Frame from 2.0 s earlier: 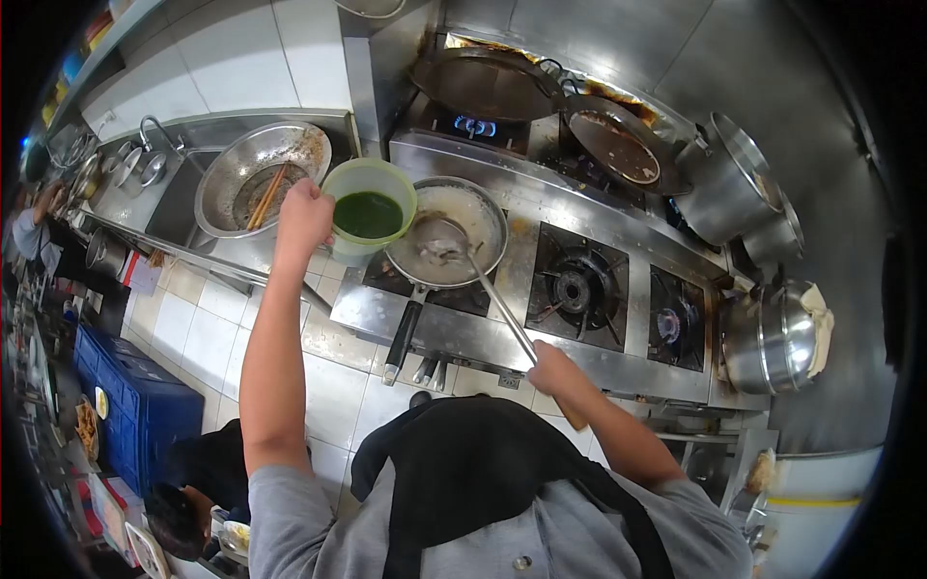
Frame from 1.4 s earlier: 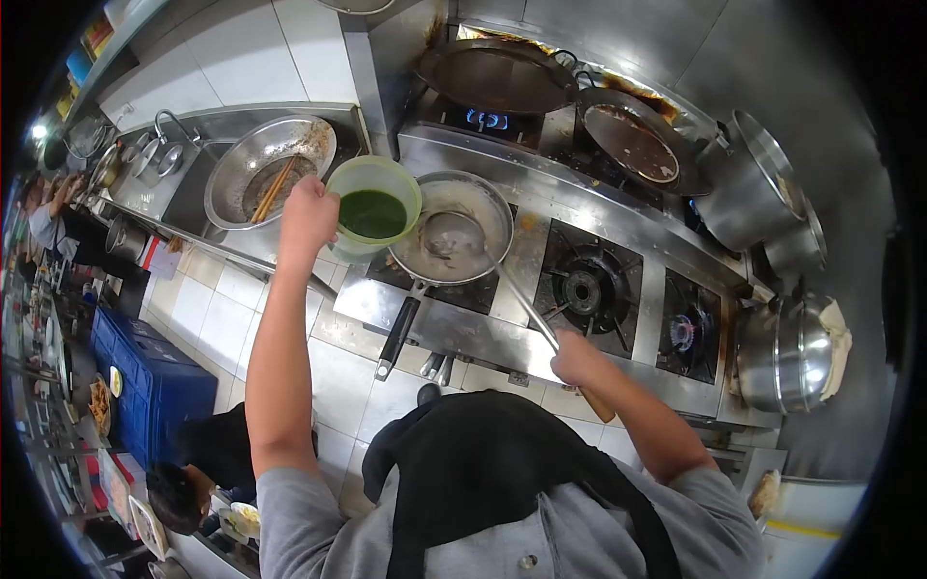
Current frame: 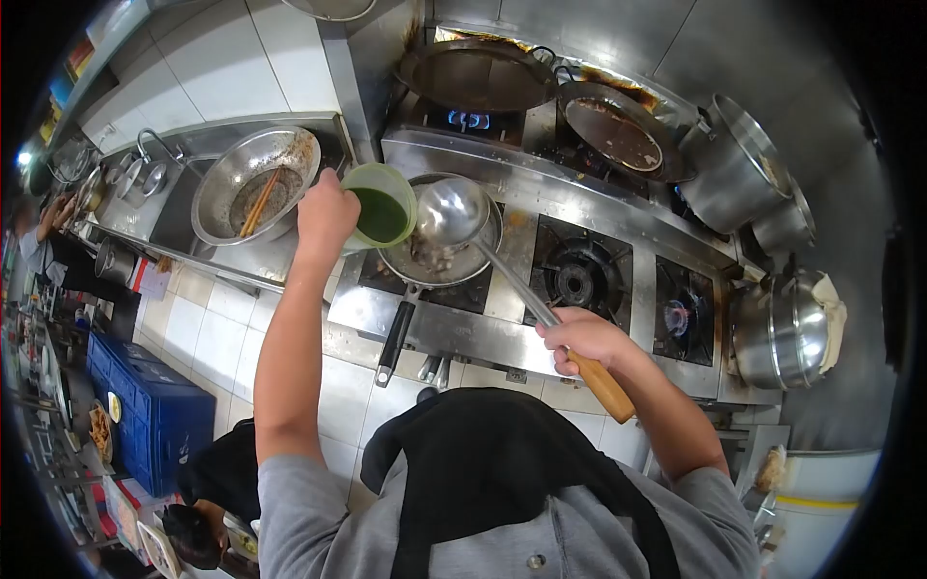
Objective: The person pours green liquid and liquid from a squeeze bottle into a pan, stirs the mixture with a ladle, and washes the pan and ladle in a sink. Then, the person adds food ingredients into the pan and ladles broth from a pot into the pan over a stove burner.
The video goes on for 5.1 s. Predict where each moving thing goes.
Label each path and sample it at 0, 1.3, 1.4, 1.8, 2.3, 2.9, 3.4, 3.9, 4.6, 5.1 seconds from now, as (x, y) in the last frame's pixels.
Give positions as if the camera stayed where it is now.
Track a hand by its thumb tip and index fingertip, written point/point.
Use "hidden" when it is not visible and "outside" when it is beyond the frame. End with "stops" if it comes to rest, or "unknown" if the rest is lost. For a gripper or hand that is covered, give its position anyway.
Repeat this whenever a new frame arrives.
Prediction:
translucent green plastic pitcher: (377, 207) (384, 194) (383, 192) (337, 213) (285, 363) outside outside outside stops
steel ladle with wooden handle: (516, 281) (508, 295) (507, 294) (490, 287) (507, 293) (509, 288) (493, 257) (472, 291) (475, 334) (477, 323)
left hand: (341, 191)/(334, 187) (355, 176)/(348, 167) (352, 175)/(345, 167) (292, 214)/(290, 218) (240, 389)/(238, 391) outside outside outside outside outside
right hand: (543, 343)/(542, 337) (524, 338)/(528, 341) (523, 337)/(527, 342) (537, 350)/(535, 337) (533, 356)/(534, 341) (530, 325)/(522, 314) (506, 288)/(505, 279) (482, 322)/(488, 319) (484, 384)/(490, 361) (489, 357)/(482, 334)

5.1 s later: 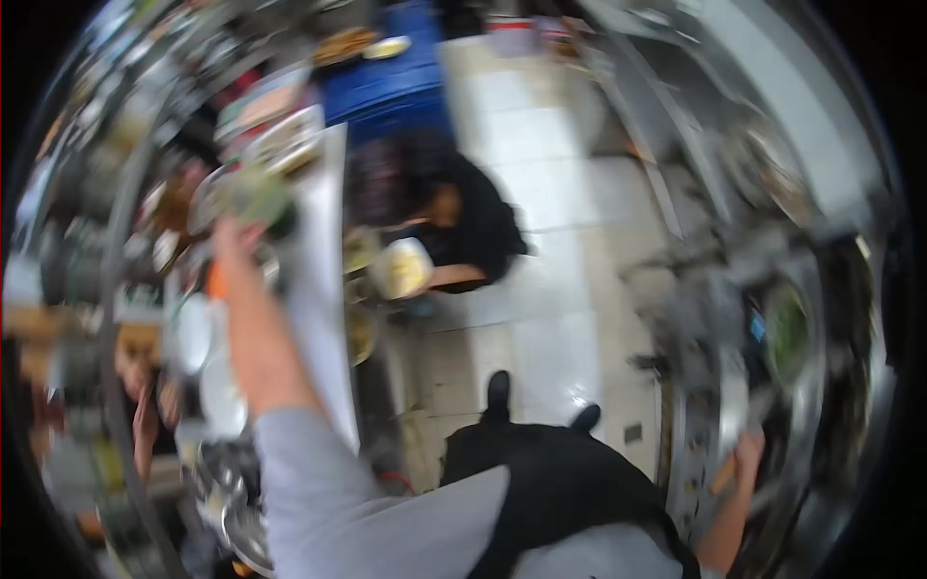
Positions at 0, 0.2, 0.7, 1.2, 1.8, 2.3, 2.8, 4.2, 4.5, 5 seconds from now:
steel ladle with wooden handle: (760, 405) (766, 394) (774, 407) (778, 397) (776, 387) (774, 412) (786, 389) (783, 419) (778, 396) (779, 404)
left hand: (226, 210)/(234, 210) (242, 238)/(249, 230) (750, 361)/(739, 356) (752, 369)/(745, 366) stops
right hand: (743, 427)/(749, 412) (744, 425)/(752, 418) (748, 455)/(754, 447) (752, 447)/(754, 443) (751, 429)/(751, 426) (754, 451)/(754, 450) (759, 434)/(757, 435) (760, 488)/(762, 487) (756, 460)/(758, 456) (758, 457)/(756, 453)

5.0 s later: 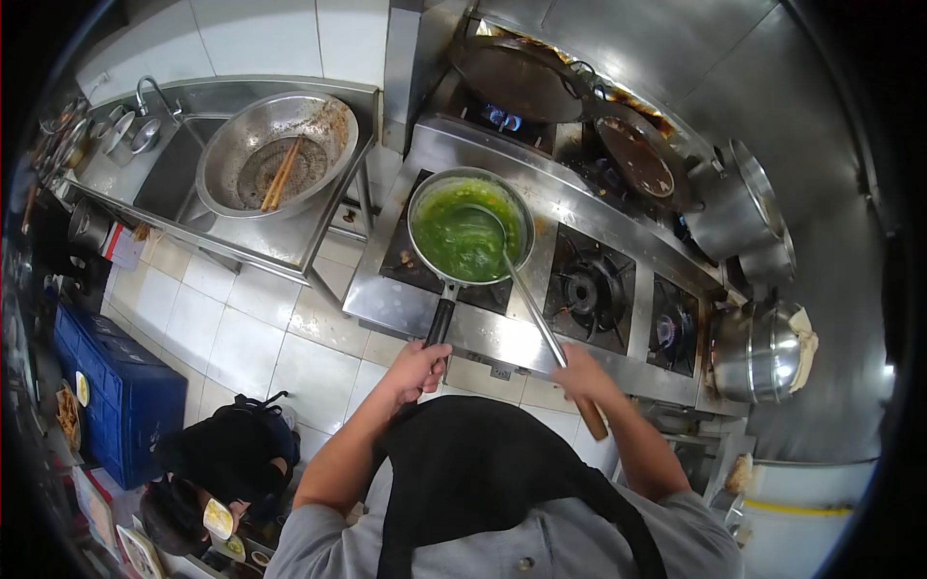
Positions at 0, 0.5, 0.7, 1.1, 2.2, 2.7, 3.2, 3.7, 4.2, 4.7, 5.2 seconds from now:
steel ladle with wooden handle: (527, 301) (527, 293) (510, 291) (527, 278) (514, 249) (532, 310) (532, 269) (525, 256) (536, 294) (571, 271) (582, 274)
plastic squeeze bottle: hidden hidden hidden hidden hidden hidden outside (459, 511) (432, 463) (478, 279) (470, 172)
left hand: (448, 349)/(439, 357) (449, 350)/(440, 356) (450, 348)/(441, 357) (414, 350)/(430, 359) unknown
right hand: (560, 369)/(558, 361) (542, 361)/(546, 350) (540, 355)/(539, 348) (556, 343)/(554, 333) (516, 314)/(513, 311) (521, 351)/(523, 336) (528, 343)/(534, 343) (529, 325)/(535, 316) (535, 344)/(528, 326) (576, 333)/(578, 331) (579, 339)/(583, 338)

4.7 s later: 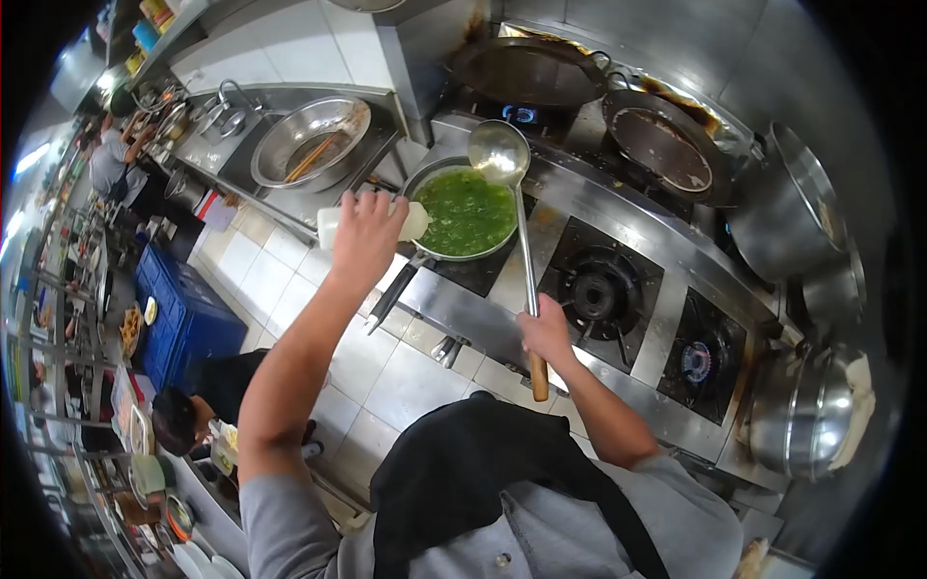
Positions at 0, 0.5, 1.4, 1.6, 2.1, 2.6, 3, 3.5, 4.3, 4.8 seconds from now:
steel ladle with wooden handle: (524, 246) (539, 252) (539, 257) (541, 258) (521, 278) (438, 273) (436, 299) (426, 309) (428, 323) (458, 307)
plastic squeeze bottle: (371, 224) (411, 147) (385, 140) (372, 169) (351, 251) hidden hidden hidden hidden hidden
left hand: (385, 228)/(400, 199) (437, 152)/(437, 141) (415, 156)/(412, 148) (402, 178)/(399, 172) (368, 251)/(326, 224) unknown
right hand: (524, 315)/(529, 314) (527, 323)/(533, 324) (532, 329)/(538, 328) (532, 330)/(537, 329) (518, 326)/(523, 316) (432, 336)/(437, 338) (419, 334)/(426, 337) (420, 336)/(431, 341) (431, 354)/(440, 361) (467, 342)/(467, 344)

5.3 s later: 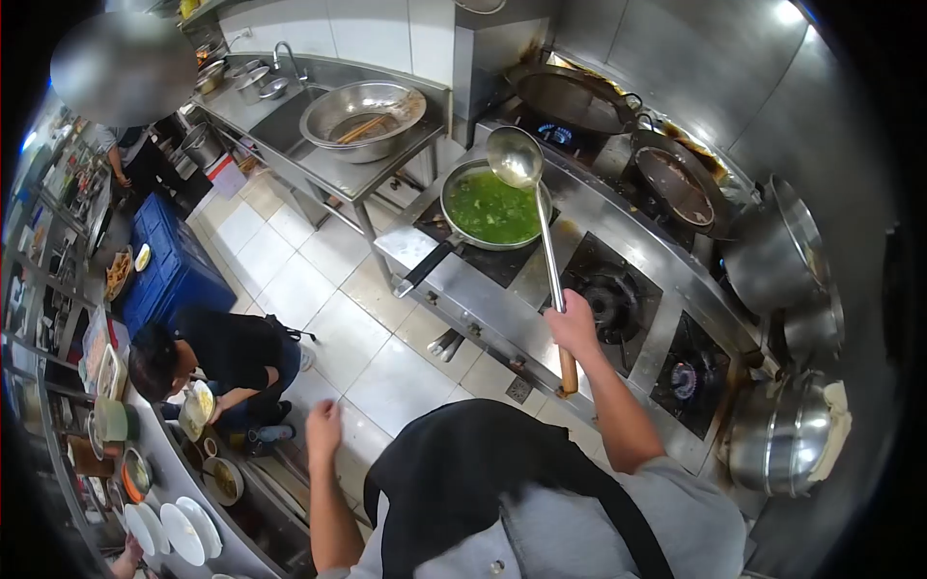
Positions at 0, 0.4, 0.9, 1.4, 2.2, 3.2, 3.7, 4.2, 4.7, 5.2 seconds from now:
steel ladle with wooden handle: (547, 246) (568, 259) (554, 266) (545, 257) (555, 260) (545, 213) (531, 277) (539, 248) (541, 235) (523, 235)
left hand: (336, 405)/(332, 403) (424, 307)/(412, 296) (434, 301)/(426, 296) (433, 300)/(422, 293) (432, 298)/(420, 291) (419, 307)/(416, 313) (426, 256)/(439, 271) (426, 257)/(436, 270) (417, 258)/(433, 271) (373, 347)/(370, 345)
right hand: (554, 309)/(559, 310) (565, 337)/(573, 339) (543, 346)/(548, 345) (539, 336)/(543, 334) (553, 337)/(557, 338) (566, 275)/(576, 266) (532, 335)/(541, 333) (543, 313)/(552, 307) (548, 296)/(558, 291) (529, 327)/(530, 320)

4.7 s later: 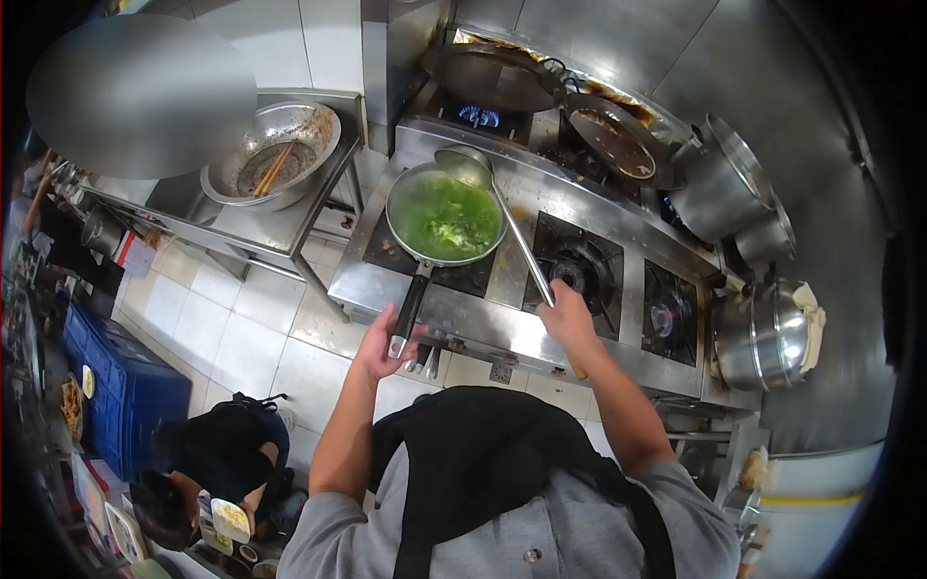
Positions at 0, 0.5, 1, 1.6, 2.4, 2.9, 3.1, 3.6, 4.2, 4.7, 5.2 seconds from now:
steel ladle with wooden handle: (520, 243) (512, 254) (519, 297) (538, 282) (521, 255) (483, 236) (490, 241) (527, 274) (490, 277) (490, 238) (501, 273)
left hand: (394, 305)/(415, 313) (366, 399)/(360, 397) (362, 402)/(358, 397) (358, 400)/(356, 409) (389, 311)/(409, 319) (400, 293)/(417, 307) (401, 293)/(417, 307) (412, 298)/(425, 314) stops
right hand: (546, 304)/(553, 296) (542, 344)/(539, 335) (536, 380)/(539, 374) (546, 370)/(551, 362) (539, 312)/(547, 307) (534, 280)/(534, 272) (559, 282)/(558, 270) (581, 344)/(582, 336) (544, 341)/(541, 334) (532, 294)/(531, 284) (511, 311)/(510, 307)

